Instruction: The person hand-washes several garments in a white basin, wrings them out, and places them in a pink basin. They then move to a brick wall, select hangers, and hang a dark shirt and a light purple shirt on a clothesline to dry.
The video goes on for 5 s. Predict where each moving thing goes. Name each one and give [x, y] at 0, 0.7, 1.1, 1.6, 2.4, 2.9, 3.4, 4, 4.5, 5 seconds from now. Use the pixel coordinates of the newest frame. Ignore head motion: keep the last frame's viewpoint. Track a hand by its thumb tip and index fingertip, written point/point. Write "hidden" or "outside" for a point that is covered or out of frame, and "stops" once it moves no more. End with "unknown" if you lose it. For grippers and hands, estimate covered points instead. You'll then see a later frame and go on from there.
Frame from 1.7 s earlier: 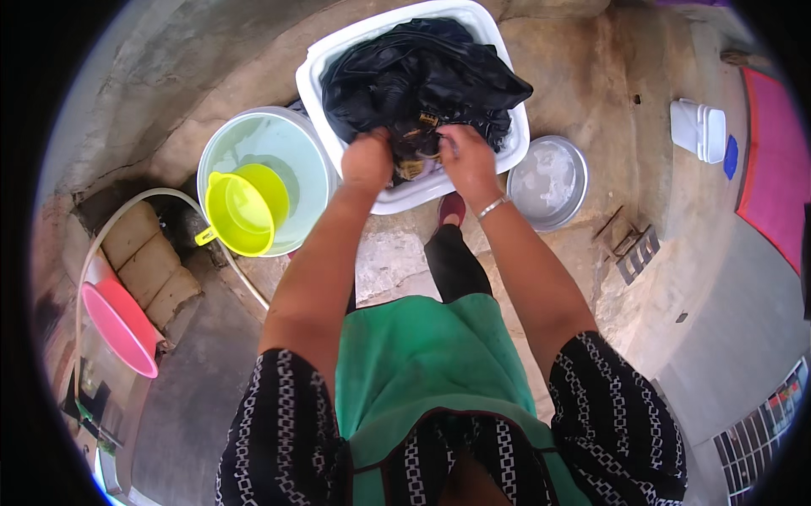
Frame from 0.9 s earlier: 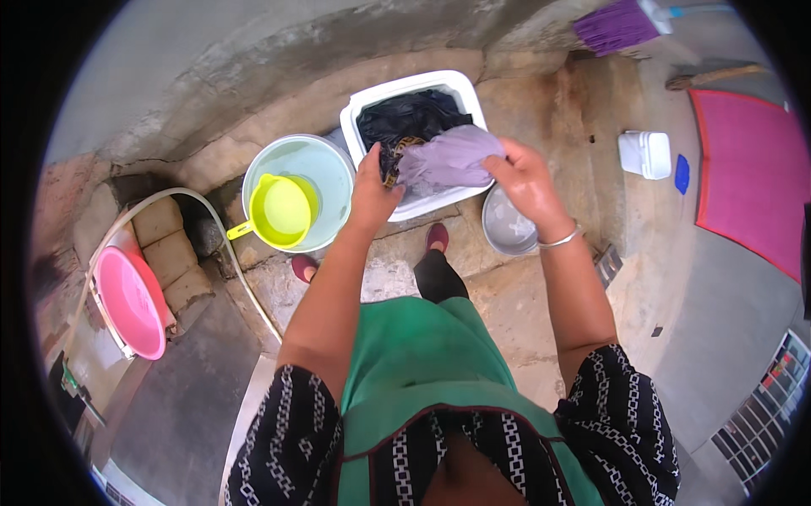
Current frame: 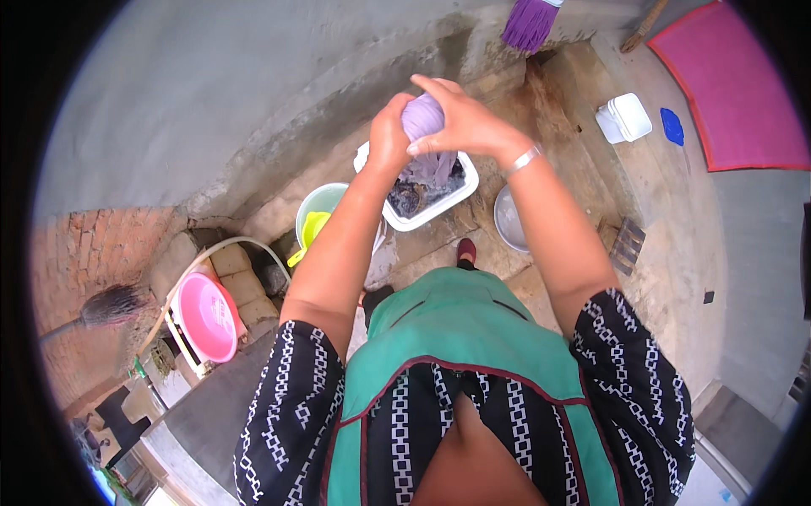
light purple shirt: [426, 133] [430, 165] [433, 186] [436, 178] [404, 136] [443, 126] [446, 143] [273, 229] [213, 321] [213, 321]
navy blue shirt: [412, 194] [412, 194] [412, 194] [412, 194] [412, 194] [412, 194] [412, 194] [412, 194] [412, 194] [405, 156]
left hand: [417, 116]/[418, 101] [405, 143]/[429, 136] [426, 172]/[438, 158] [432, 158]/[432, 157] [384, 131]/[414, 113] [416, 105]/[421, 79] [466, 154]/[480, 133] [211, 278]/[218, 262] [200, 344]/[210, 340] [384, 210]/[387, 207]
right hand: [420, 139]/[423, 76] [478, 157]/[480, 140] [486, 137]/[452, 128] [409, 130]/[411, 115] [390, 155]/[385, 130] [448, 90]/[422, 89] [450, 113]/[431, 114] [218, 243]/[216, 220] [240, 307]/[235, 295] [449, 166]/[449, 151]

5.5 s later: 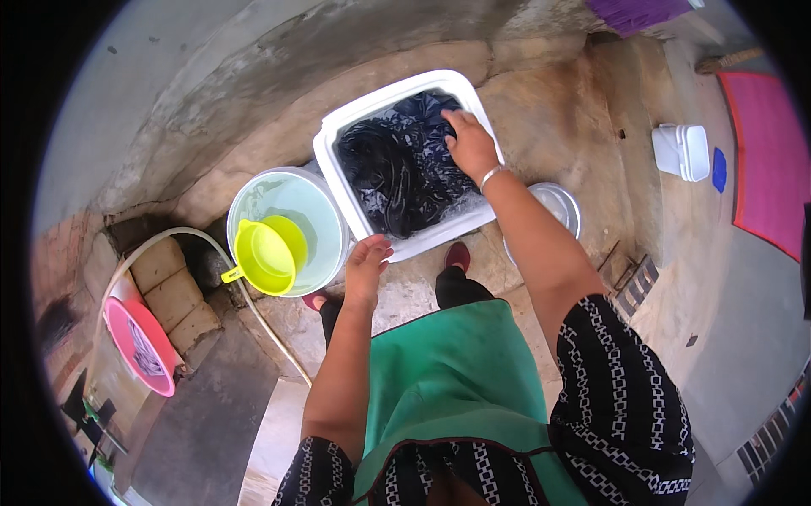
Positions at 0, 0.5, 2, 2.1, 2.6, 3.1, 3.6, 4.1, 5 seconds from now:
navy blue shirt: [418, 152] [410, 151] hidden hidden [562, 33] [407, 301] [392, 284] [232, 6] hidden
left hand: [380, 246]/[382, 238] [383, 242]/[386, 235] [472, 239]/[472, 208] [254, 169]/[320, 105] unknown
right hand: [447, 138]/[441, 112] [445, 148]/[452, 138] unknown

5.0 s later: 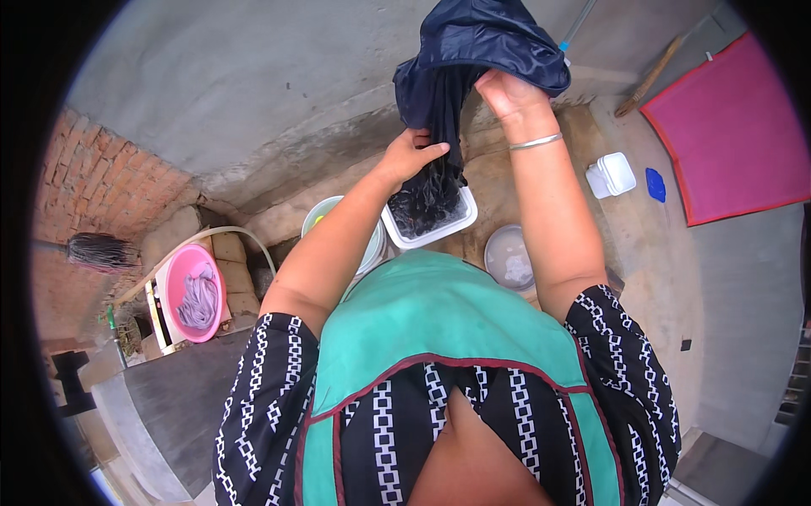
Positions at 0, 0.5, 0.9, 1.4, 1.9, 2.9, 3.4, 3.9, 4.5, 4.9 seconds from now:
navy blue shirt: [456, 70] [458, 78] [470, 103] [445, 144] [425, 134] [447, 129] [429, 117] [438, 102] [479, 213] [481, 222]
left hand: [438, 145]/[430, 138] [446, 142]/[436, 137] [374, 93]/[370, 84] [401, 38]/[407, 44] [415, 49]/[416, 61] [470, 55]/[460, 49] [362, 20]/[358, 19] outside [465, 238]/[469, 214] [473, 243]/[471, 223]
right hand: [503, 28]/[495, 16] [527, 12]/[521, 3] [582, 51]/[581, 46] [501, 115]/[501, 105] [486, 72]/[482, 74] [462, 76]/[455, 58] [501, 67]/[502, 64] outside [493, 227]/[493, 212] [489, 233]/[493, 220]

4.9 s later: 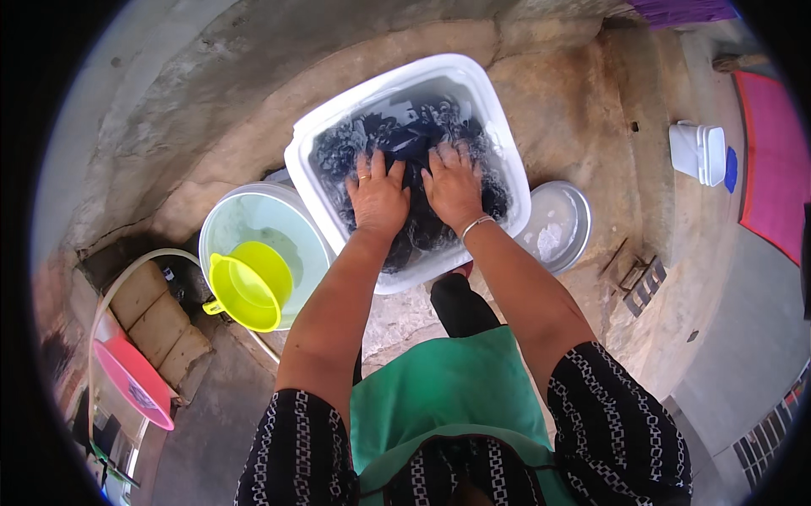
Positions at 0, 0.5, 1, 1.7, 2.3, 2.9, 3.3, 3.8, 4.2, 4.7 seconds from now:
navy blue shirt: [413, 158] [404, 132] outside [523, 54] [410, 51] [455, 144] [447, 161] [519, 96] [582, 114] [530, 186]
left hand: [403, 189]/[399, 161] [391, 129]/[394, 115] unknown
right hand: [426, 173]/[431, 152] [424, 121]/[417, 104] unknown

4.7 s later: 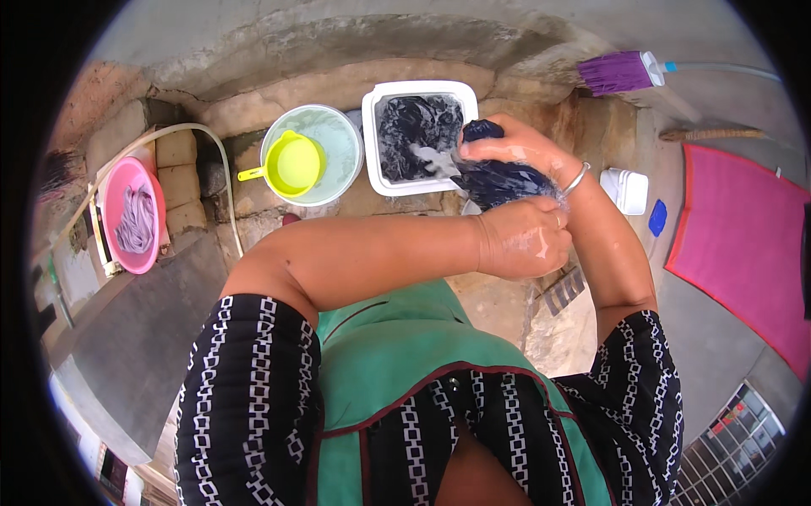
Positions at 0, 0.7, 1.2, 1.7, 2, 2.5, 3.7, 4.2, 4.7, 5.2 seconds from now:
navy blue shirt: [501, 177] [313, 163] [123, 212] stops
black garment: [416, 130] [416, 130] [416, 130] [416, 130] [416, 130] [415, 134] [491, 111] [488, 137] [568, 139] [484, 70]
left hand: [539, 260]/[539, 254] [235, 170]/[235, 162] [135, 229]/[141, 221] [373, 169]/[376, 168] [386, 183]/[385, 179] [362, 171]/[365, 171] [429, 149]/[406, 109] [422, 102]/[421, 94] [596, 65]/[598, 51] unknown
right hand: [466, 153]/[457, 146] [316, 134]/[299, 141] [192, 221]/[197, 207] [436, 187]/[437, 182] [451, 191]/[449, 185] [422, 149]/[439, 132] [591, 124]/[583, 92] [547, 149]/[541, 127] [470, 185]/[493, 155] [527, 105]/[518, 95]

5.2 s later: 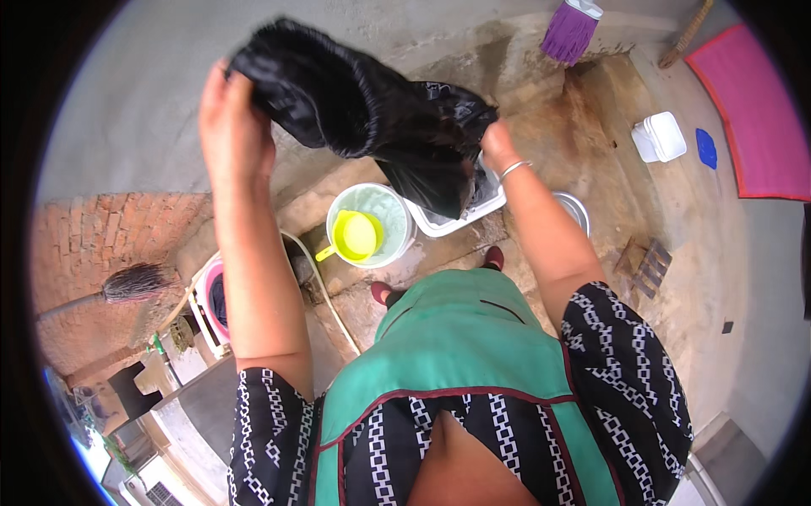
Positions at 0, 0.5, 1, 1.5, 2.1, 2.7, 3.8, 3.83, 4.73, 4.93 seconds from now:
black garment: [374, 114] [430, 117] [401, 152] [440, 139] [456, 175] [412, 156] [469, 119] [469, 115] [482, 113] [471, 122]
left hand: [251, 63]/[259, 47] [368, 149]/[372, 145] [378, 78]/[384, 78] [407, 149]/[401, 124] [438, 63]/[428, 50] [421, 159]/[423, 153] [334, 73]/[337, 77] [337, 74]/[340, 78] [420, 115]/[385, 100] [392, 117]/[373, 94]
right hand: [468, 107]/[462, 103] [476, 61]/[474, 47] [432, 132]/[434, 102] outside [476, 79]/[479, 43] outside outside outside outside [528, 9]/[509, 7]

